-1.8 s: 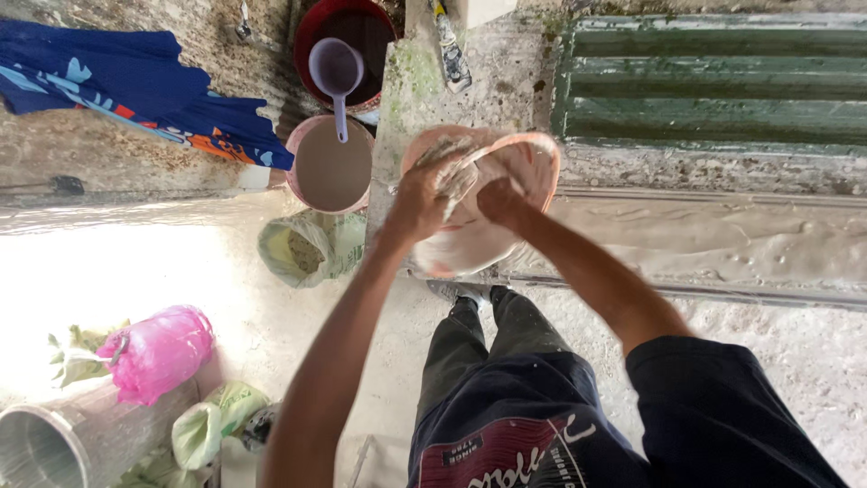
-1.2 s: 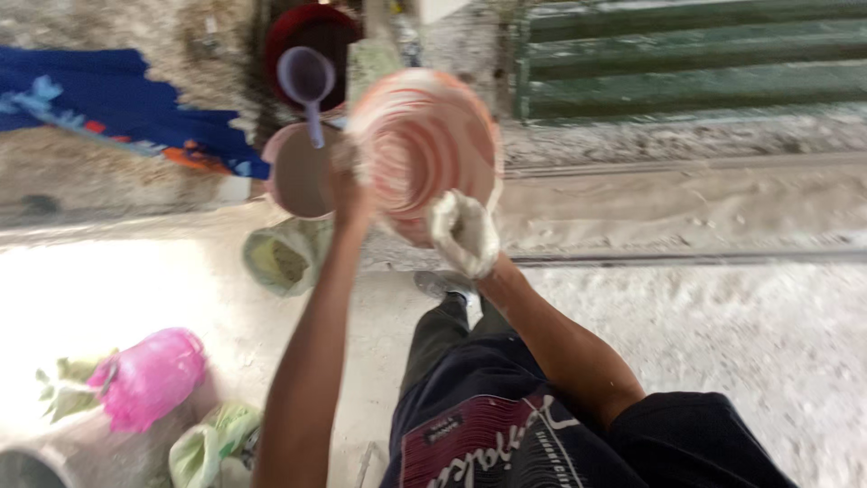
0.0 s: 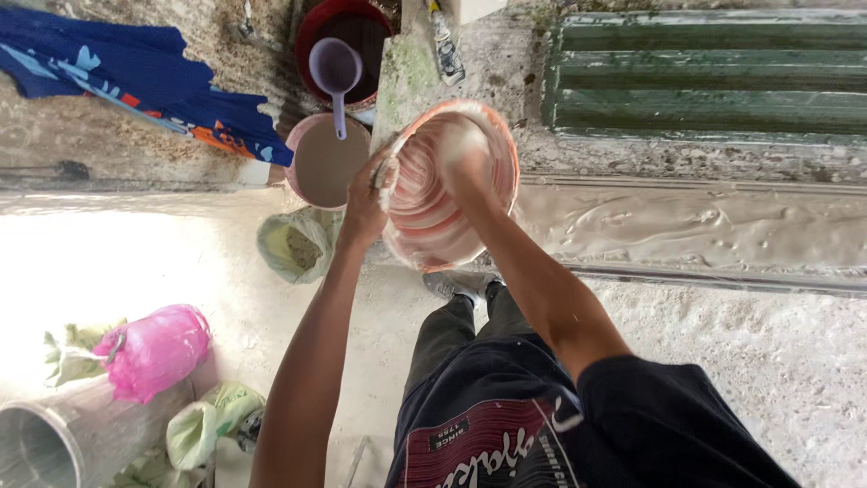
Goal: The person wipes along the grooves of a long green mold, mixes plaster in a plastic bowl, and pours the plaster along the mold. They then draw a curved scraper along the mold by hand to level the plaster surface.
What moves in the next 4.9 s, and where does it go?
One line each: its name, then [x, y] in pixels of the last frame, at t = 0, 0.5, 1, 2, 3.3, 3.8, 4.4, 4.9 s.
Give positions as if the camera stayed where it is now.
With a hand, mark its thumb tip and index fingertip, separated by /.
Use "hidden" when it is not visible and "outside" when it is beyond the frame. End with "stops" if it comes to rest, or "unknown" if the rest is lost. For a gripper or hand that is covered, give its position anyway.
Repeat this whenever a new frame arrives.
orange plastic plaster bucket: [447, 184] [447, 190] [452, 200] [458, 211] [411, 182] [439, 185] [439, 188] [454, 196]
left hand: [390, 162]/[389, 140] [391, 180]/[392, 159] [409, 186]/[411, 159] [429, 216]/[433, 190] [346, 195]/[338, 182] [370, 180]/[370, 166] [379, 168]/[380, 152] [401, 183]/[401, 159]
right hand: [427, 143]/[434, 137] [416, 150]/[418, 138] [415, 181]/[407, 168] [441, 189]/[437, 176] [552, 196]/[545, 198] [580, 164]/[573, 165] [390, 255]/[384, 236] [387, 226]/[384, 212]

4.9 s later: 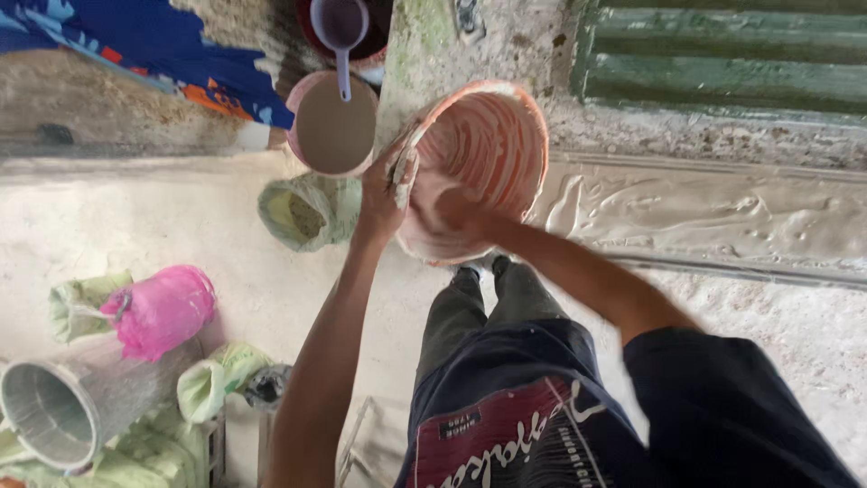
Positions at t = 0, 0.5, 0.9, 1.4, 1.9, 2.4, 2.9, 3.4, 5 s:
orange plastic plaster bucket: [470, 171] [479, 182] [485, 185] [495, 166] [496, 166] [489, 169] [477, 146] [475, 127] outside
left hand: [413, 155]/[413, 127] [435, 167]/[435, 137] [449, 171]/[452, 143] [455, 144]/[454, 115] [461, 127]/[466, 97] [454, 142]/[451, 109] [417, 120]/[405, 110] [409, 125]/[389, 103] [412, 116]/[392, 106]
right hand: [395, 200]/[392, 183] [441, 167]/[439, 158] [458, 161]/[457, 155] [469, 174]/[452, 184] [511, 168]/[525, 176] [451, 200]/[445, 219] [586, 150]/[589, 152] [554, 211]/[551, 218] [562, 126]/[561, 146]

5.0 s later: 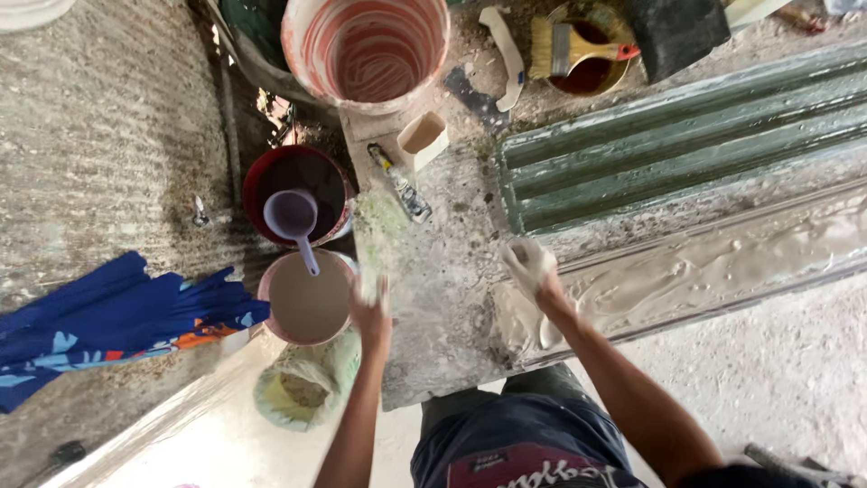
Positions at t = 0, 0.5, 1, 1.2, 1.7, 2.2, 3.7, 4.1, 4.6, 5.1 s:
curved black scraper: [511, 58] [497, 48] [454, 64] [451, 213] [512, 304] [472, 314] [485, 301] [535, 282] [630, 254] [750, 214]
left hand: [385, 281]/[362, 274] [420, 374]/[395, 370] [455, 357]/[442, 350] [446, 348]/[438, 319] [502, 356]/[486, 349] [483, 350]/[467, 349] [480, 332]/[465, 338] [527, 308]/[506, 326] [612, 289]/[590, 300] [711, 262]/[688, 268]
right hand: [507, 248]/[512, 262] [482, 83]/[507, 86] [442, 130]/[437, 145] [450, 266]/[441, 263] [525, 301]/[502, 296] [451, 241]/[450, 241] [460, 252]/[455, 253] [509, 232]/[505, 233] [593, 196]/[592, 200] [702, 163]/[703, 168]

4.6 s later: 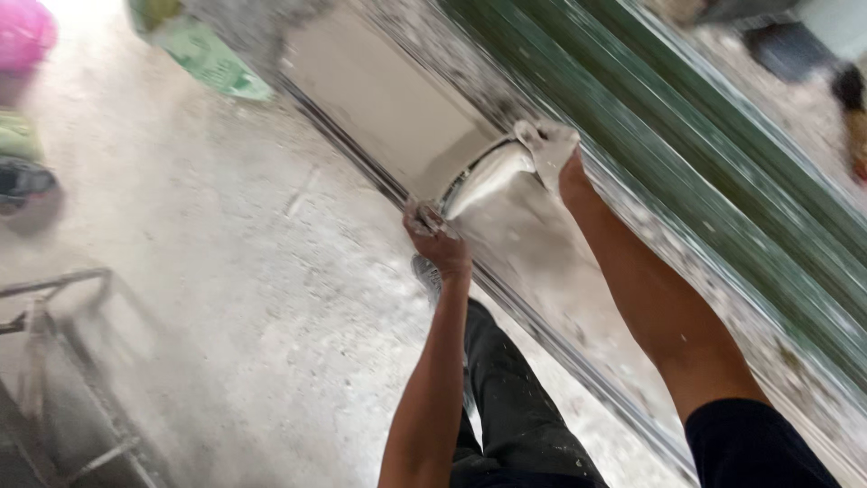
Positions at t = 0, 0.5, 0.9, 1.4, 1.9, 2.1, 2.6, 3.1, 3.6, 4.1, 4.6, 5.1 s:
curved black scraper: [471, 167] [576, 256] [666, 345] [800, 454] outside outside outside outside outside outside outside outside
left hand: [431, 202]/[406, 191] [524, 297]/[504, 281] [616, 382]/[592, 366] outside/[716, 469] outside outside outside outside outside outside outside outside
right hand: [519, 126]/[515, 133] [625, 212]/[620, 224] [721, 307]/[716, 319] [859, 417]/[859, 431] outside outside outside outside outside outside outside outside

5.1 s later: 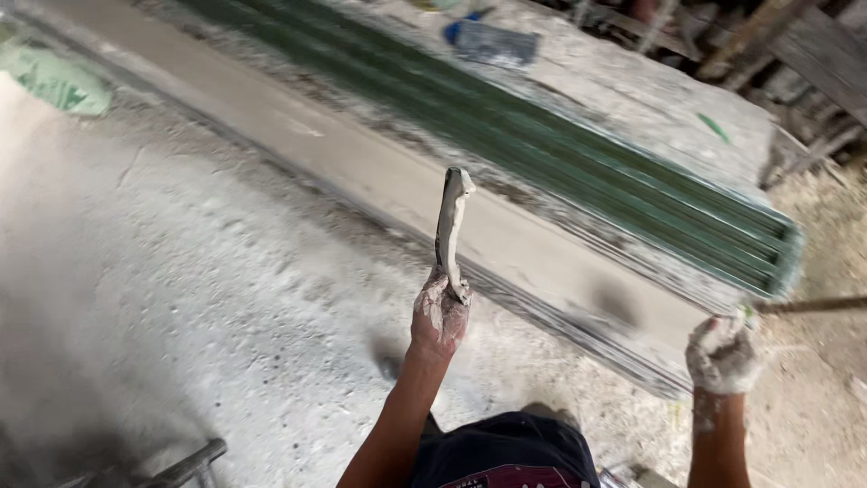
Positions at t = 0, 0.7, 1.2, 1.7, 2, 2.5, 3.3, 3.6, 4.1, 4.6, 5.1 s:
curved black scraper: [451, 226] [102, 134] outside outside outside outside outside outside outside outside outside
left hand: [444, 276]/[446, 260] [102, 176]/[107, 163] outside outside outside outside outside outside outside outside outside
right hand: [737, 322]/[732, 323] [318, 116]/[307, 124] [155, 62]/[160, 72] [58, 6]/[66, 7] outside outside outside outside outside outside [55, 26]/[66, 25]

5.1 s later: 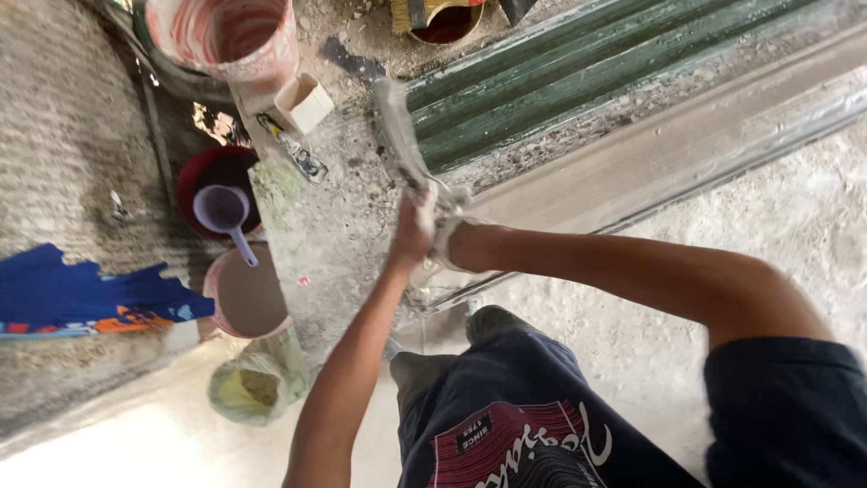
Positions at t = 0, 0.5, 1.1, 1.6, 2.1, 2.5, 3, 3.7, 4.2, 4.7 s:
curved black scraper: [400, 138] [356, 210] [318, 287] [392, 249] [386, 252] [395, 250] [393, 248] [465, 219] [541, 180] [628, 143]
left hand: [418, 182]/[435, 188] [414, 229]/[406, 215] [366, 308]/[357, 301] [423, 292]/[395, 282] [420, 300]/[394, 295] [432, 295]/[406, 286] [431, 292]/[404, 287] [496, 258]/[476, 256] [570, 215]/[552, 216] [658, 178]/[641, 177]
right hand: [454, 253]/[440, 246] [410, 223]/[400, 217] [389, 225]/[392, 226] [367, 208]/[361, 206] [360, 212]/[362, 216] [369, 201]/[364, 210] [369, 205]/[373, 211] [434, 170]/[444, 178] [515, 135]/[497, 133] [598, 98]/[577, 93]

